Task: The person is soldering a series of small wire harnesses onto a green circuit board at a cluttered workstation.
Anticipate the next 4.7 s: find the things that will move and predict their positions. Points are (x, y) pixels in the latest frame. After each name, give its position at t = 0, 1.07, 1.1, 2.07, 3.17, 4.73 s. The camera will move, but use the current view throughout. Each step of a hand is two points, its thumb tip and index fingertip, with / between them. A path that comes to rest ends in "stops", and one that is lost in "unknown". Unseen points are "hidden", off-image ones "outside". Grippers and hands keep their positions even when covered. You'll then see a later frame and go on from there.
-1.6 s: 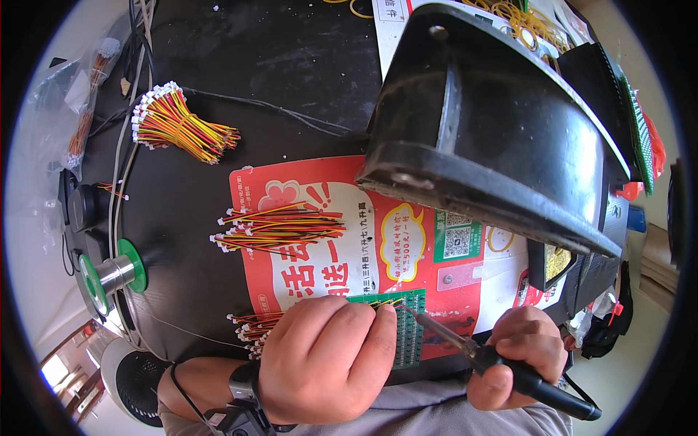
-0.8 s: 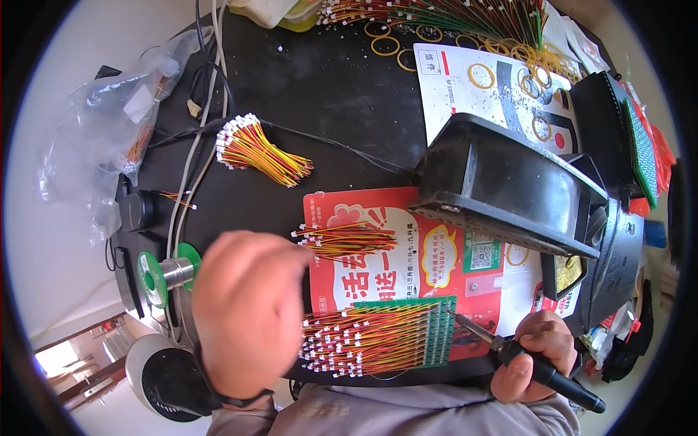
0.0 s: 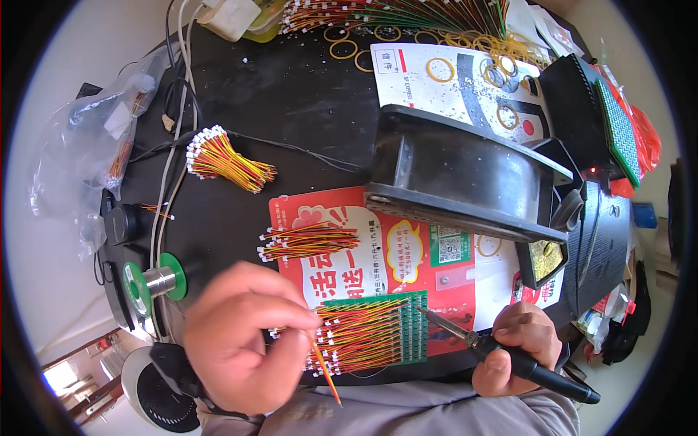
red and yellow wire harness: (321, 362) (383, 344) (383, 345) (386, 311) hidden (387, 315)
left hand: (302, 323)/(308, 320) (385, 337)/(402, 328) (385, 338)/(402, 330) (384, 333)/(392, 316) unknown

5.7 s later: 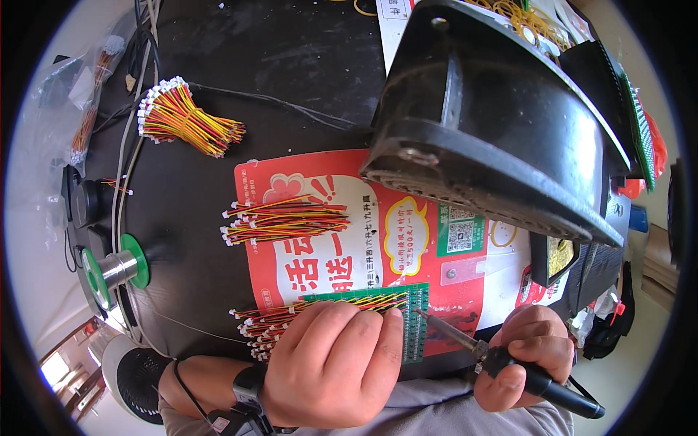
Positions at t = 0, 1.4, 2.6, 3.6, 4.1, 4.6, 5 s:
red and yellow wire harness: hidden hidden hidden (242, 195) (390, 374) (383, 347) (381, 311)
left hand: (376, 335)/(390, 316) (369, 335)/(392, 314) (369, 330)/(388, 312) (208, 226)/(214, 206) (380, 361)/(403, 358) (388, 341)/(405, 338) (374, 334)/(391, 315)
right hand: (500, 378)/(517, 344) (481, 374)/(508, 344) (497, 383)/(519, 348) (494, 368)/(520, 345) (490, 373)/(518, 346) (496, 379)/(516, 346) (490, 375)/(511, 346)

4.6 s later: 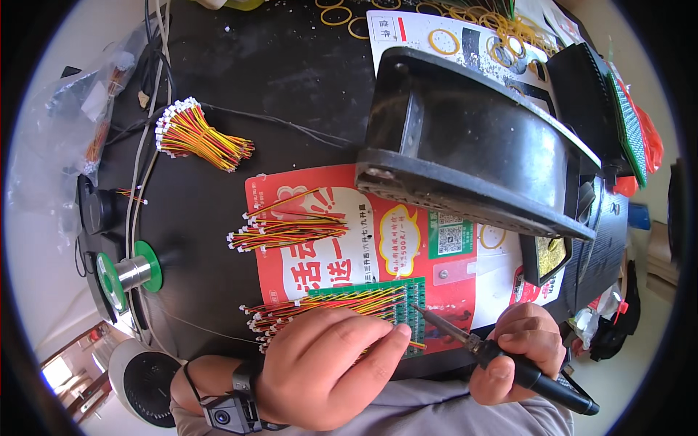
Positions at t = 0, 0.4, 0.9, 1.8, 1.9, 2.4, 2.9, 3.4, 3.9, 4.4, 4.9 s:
red and yellow wire harness: (380, 341) (378, 309) (377, 306) (379, 315) (380, 314) (379, 313) (379, 313) (379, 311) (378, 311) (377, 309) (367, 312)
left hand: (385, 336)/(398, 331) (372, 331)/(387, 312) (373, 332)/(387, 308) (374, 337)/(389, 319) (377, 339)/(395, 318) (379, 337)/(388, 318) (377, 336)/(389, 316) (371, 338)/(389, 317) (369, 337)/(388, 315) (371, 337)/(387, 315) (234, 238)/(239, 214)
right hand: (486, 369)/(506, 339) (480, 366)/(501, 339) (472, 363)/(500, 336) (486, 369)/(504, 341) (483, 368)/(503, 343) (472, 366)/(494, 342) (483, 369)/(504, 341) (475, 363)/(496, 342) (477, 363)/(497, 342) (487, 375)/(507, 345) (494, 363)/(509, 340)

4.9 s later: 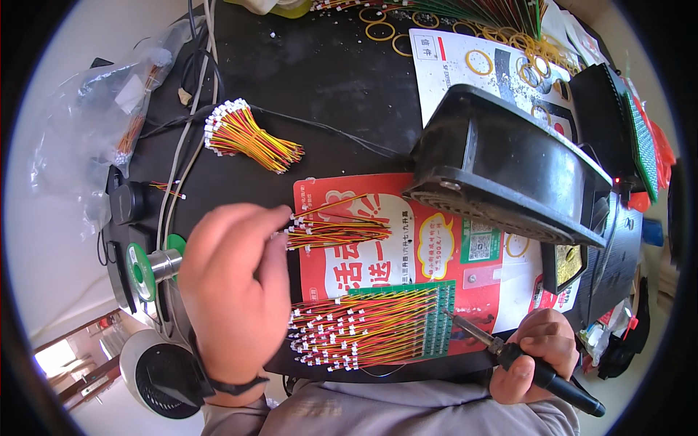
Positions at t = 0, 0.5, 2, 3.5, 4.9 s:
red and yellow wire harness: (325, 205) (305, 190) (407, 321) stops
left hand: (273, 239)/(281, 216) (265, 219)/(279, 200) (401, 333)/(415, 325) (401, 345)/(421, 326) (397, 342)/(415, 325)
right hand: (513, 365)/(527, 344) (515, 369)/(527, 346) (499, 376)/(520, 346) (504, 377)/(523, 350) (500, 369)/(518, 346)

